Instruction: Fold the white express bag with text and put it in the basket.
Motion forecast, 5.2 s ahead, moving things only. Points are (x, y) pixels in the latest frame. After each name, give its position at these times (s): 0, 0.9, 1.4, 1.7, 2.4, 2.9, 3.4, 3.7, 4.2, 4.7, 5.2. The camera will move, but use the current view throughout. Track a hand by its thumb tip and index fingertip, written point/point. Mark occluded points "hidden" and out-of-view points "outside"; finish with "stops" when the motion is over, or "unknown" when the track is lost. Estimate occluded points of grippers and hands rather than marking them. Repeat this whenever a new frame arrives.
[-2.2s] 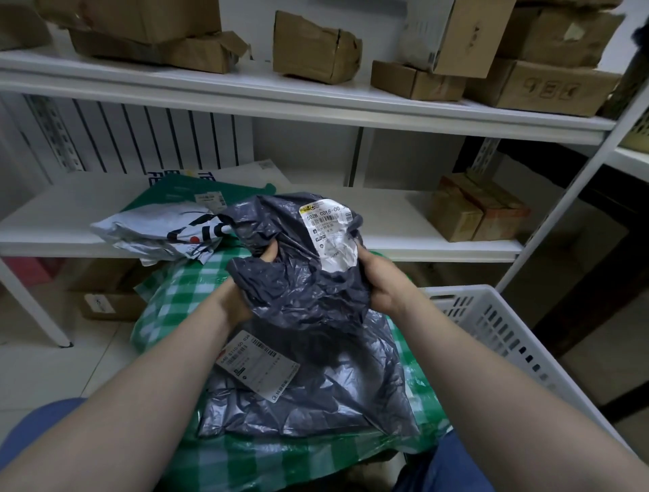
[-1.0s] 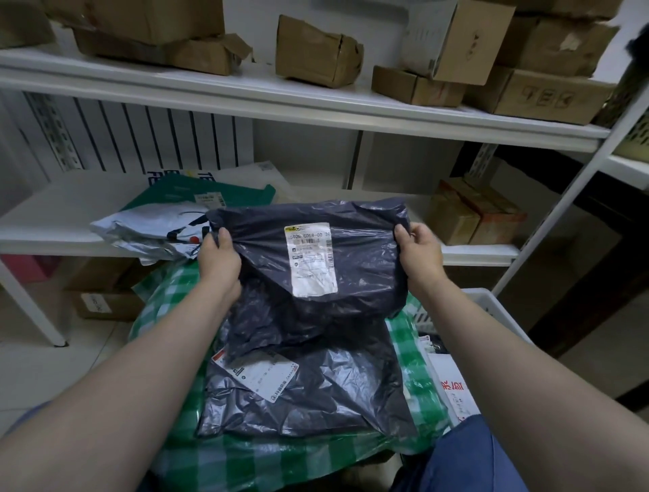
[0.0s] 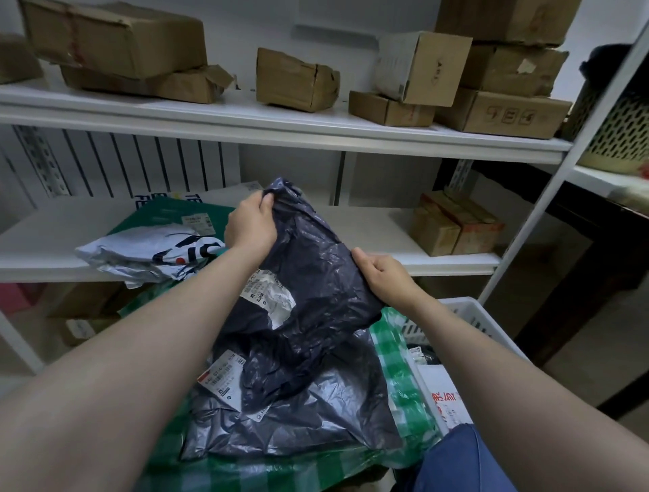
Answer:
dark gray mailer bag with yellow-marked label: (302, 289) (301, 321) (296, 309) (306, 333) (302, 353) (294, 324) (294, 330) (293, 337) (291, 344) stops
shiny gray mailer bag with red-edged label: (309, 411) (309, 411) (309, 411) (309, 411) (309, 411) (290, 400) (281, 303) (278, 272) stops
left hand: (264, 189)/(266, 210) (253, 313)/(212, 296) (229, 300)/(211, 273) (231, 307)/(234, 273) (243, 330)/(231, 313) (232, 321)/(212, 289) (217, 346)/(220, 315) (267, 325)/(257, 294) (291, 352)/(276, 325) (292, 343)/(275, 313) (288, 301)/(277, 279)
right hand: (353, 249)/(367, 283) (384, 312)/(393, 320) (398, 305)/(405, 315) (385, 311)/(400, 325) (355, 346)/(380, 360) (361, 304)/(379, 302) (373, 304)/(380, 310) (327, 315)/(349, 288) (299, 352)/(312, 323) (302, 336)/(315, 326) (289, 302)/(301, 280)

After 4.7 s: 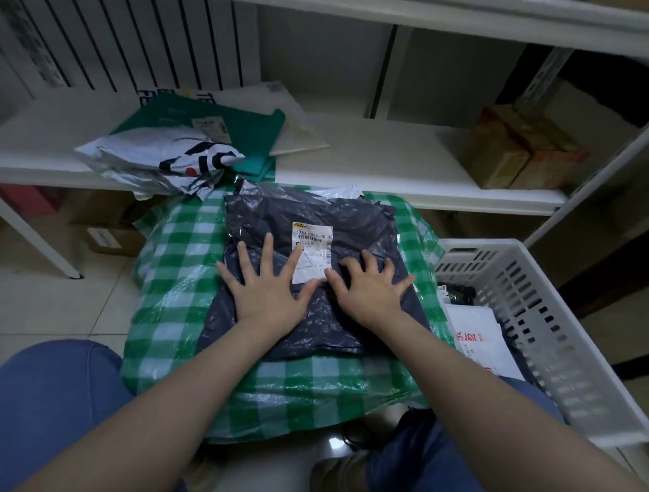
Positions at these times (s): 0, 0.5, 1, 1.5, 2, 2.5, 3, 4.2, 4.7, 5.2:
dark gray mailer bag with yellow-marked label: (314, 274) (316, 279) (316, 288) (316, 288) (321, 278) (322, 273) (317, 264) (382, 228) (515, 279) (521, 342)
shiny gray mailer bag with red-edged label: (299, 191) (299, 191) (299, 191) (299, 191) (299, 191) (305, 191) (329, 329) (383, 318) hidden hidden
left hand: (316, 276)/(299, 241) (314, 228)/(301, 201) (312, 235)/(301, 211) (312, 236)/(301, 212) (297, 238)/(271, 210) (267, 252)/(253, 219) (270, 241)/(236, 207) (330, 212)/(343, 171) (529, 246)/(547, 228) (505, 311)/(538, 294)
right hand: (328, 269)/(342, 258) (315, 229)/(330, 205) (317, 232)/(329, 213) (318, 233)/(330, 213) (367, 238)/(392, 213) (407, 232)/(411, 220) (389, 238)/(402, 239) (460, 237)/(490, 209) (558, 315)/(554, 298) (529, 380)/(543, 377)

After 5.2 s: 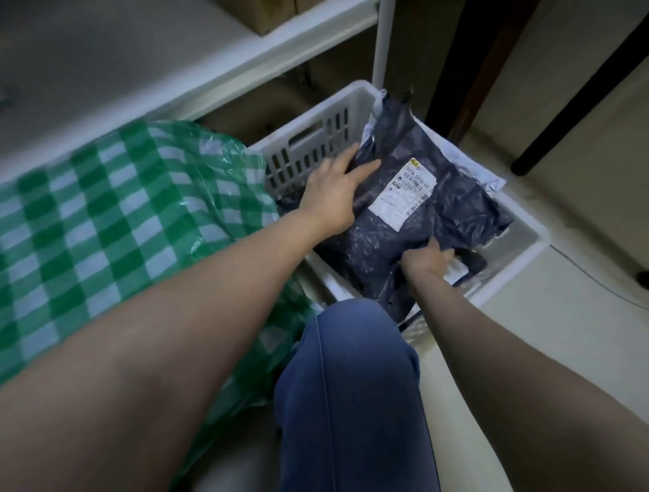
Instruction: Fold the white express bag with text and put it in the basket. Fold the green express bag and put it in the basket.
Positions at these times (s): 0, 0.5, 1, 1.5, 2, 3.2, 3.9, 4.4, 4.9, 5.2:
dark gray mailer bag with yellow-marked label: (406, 208) (397, 240) (352, 258) (343, 233) stops
white express bag with text: outside outside outside outside outside (111, 180) (98, 176) (128, 188) (138, 208) (154, 216)
left hand: (349, 203)/(375, 157) (328, 251)/(335, 222) (249, 218)/(247, 214) outside outside outside outside outside outside outside
right hand: (417, 255)/(435, 238) (390, 293)/(425, 280) (348, 226)/(349, 235) outside/(24, 254) outside outside (13, 196)/outside (90, 158)/(82, 154) (65, 139)/(109, 166) (61, 310)/(73, 307)

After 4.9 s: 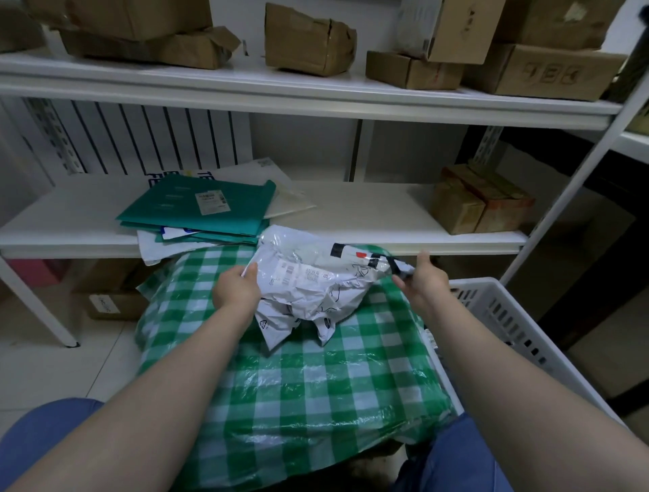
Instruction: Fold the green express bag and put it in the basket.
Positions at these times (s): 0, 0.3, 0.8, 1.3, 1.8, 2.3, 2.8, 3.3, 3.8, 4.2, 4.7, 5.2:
white express bag with text: (314, 282) (317, 291) (315, 278) (302, 280) (307, 295) (309, 272) (322, 267) (328, 280) (310, 309) (315, 302) (314, 283) (301, 284)
left hand: (250, 261)/(250, 274) (256, 271)/(257, 287) (260, 271)/(261, 272) (235, 252)/(239, 256) (247, 299)/(227, 266) (315, 209)/(277, 185) (307, 169)/(302, 185) (255, 195)/(254, 216) (229, 232)/(226, 248) (258, 287)/(216, 290) (255, 283)/(252, 255) (230, 279)/(242, 268)
right hand: (418, 253)/(410, 266) (351, 314)/(354, 315) (334, 295)/(335, 303) (381, 275)/(380, 281) (375, 289)/(385, 305) (364, 240)/(366, 253) (400, 198)/(401, 211) (411, 192)/(397, 219) (381, 235)/(389, 263) (362, 242)/(368, 277) (360, 283)/(364, 293) (383, 267)/(384, 301)

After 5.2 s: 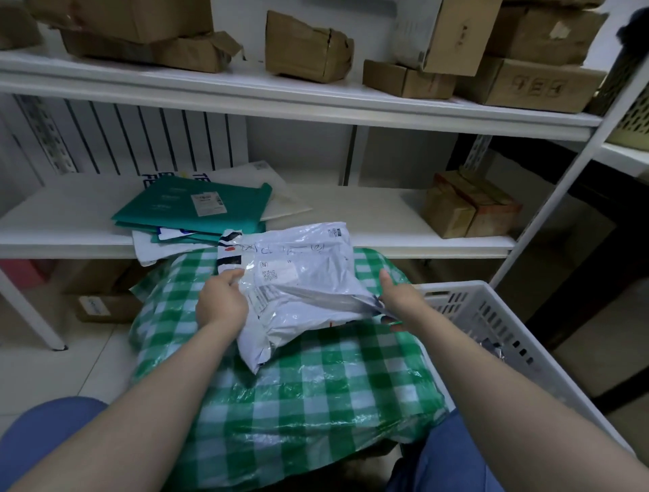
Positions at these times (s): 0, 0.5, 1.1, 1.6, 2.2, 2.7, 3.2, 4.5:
white express bag with text: (296, 286) (296, 299) (300, 305) (296, 309) (299, 309) (326, 330) (321, 320) (307, 341)
left hand: (229, 279)/(241, 268) (243, 299)/(232, 276) (240, 303)/(230, 282) (250, 306)/(217, 286) (282, 283)/(266, 257) (333, 214)/(292, 219) (259, 218)/(258, 233) (293, 330)/(278, 306)
right hand: (379, 268)/(381, 301) (364, 315)/(373, 325) (361, 316)/(368, 329) (364, 292)/(376, 319) (363, 316)/(361, 305) (408, 290)/(402, 286) (404, 264)/(409, 270) (326, 333)/(340, 309)

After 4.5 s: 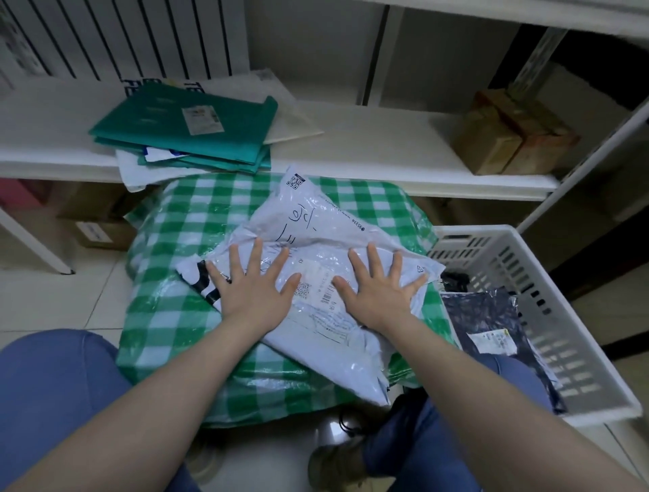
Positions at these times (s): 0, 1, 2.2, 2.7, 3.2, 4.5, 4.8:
white express bag with text: (314, 284) (313, 258) (310, 265) (309, 265) (314, 259) (313, 268) (313, 267)
left hand: (299, 272)/(283, 244) (305, 245)/(291, 219) (294, 204)/(280, 180) (293, 211)/(279, 190) (321, 255)/(304, 229) (310, 220)/(294, 199) (309, 221)/(294, 200)
right hand: (335, 277)/(352, 250) (320, 241)/(330, 207) (306, 199)/(321, 179) (312, 207)/(324, 191) (324, 239)/(336, 223) (322, 215)/(335, 199) (322, 215)/(335, 199)

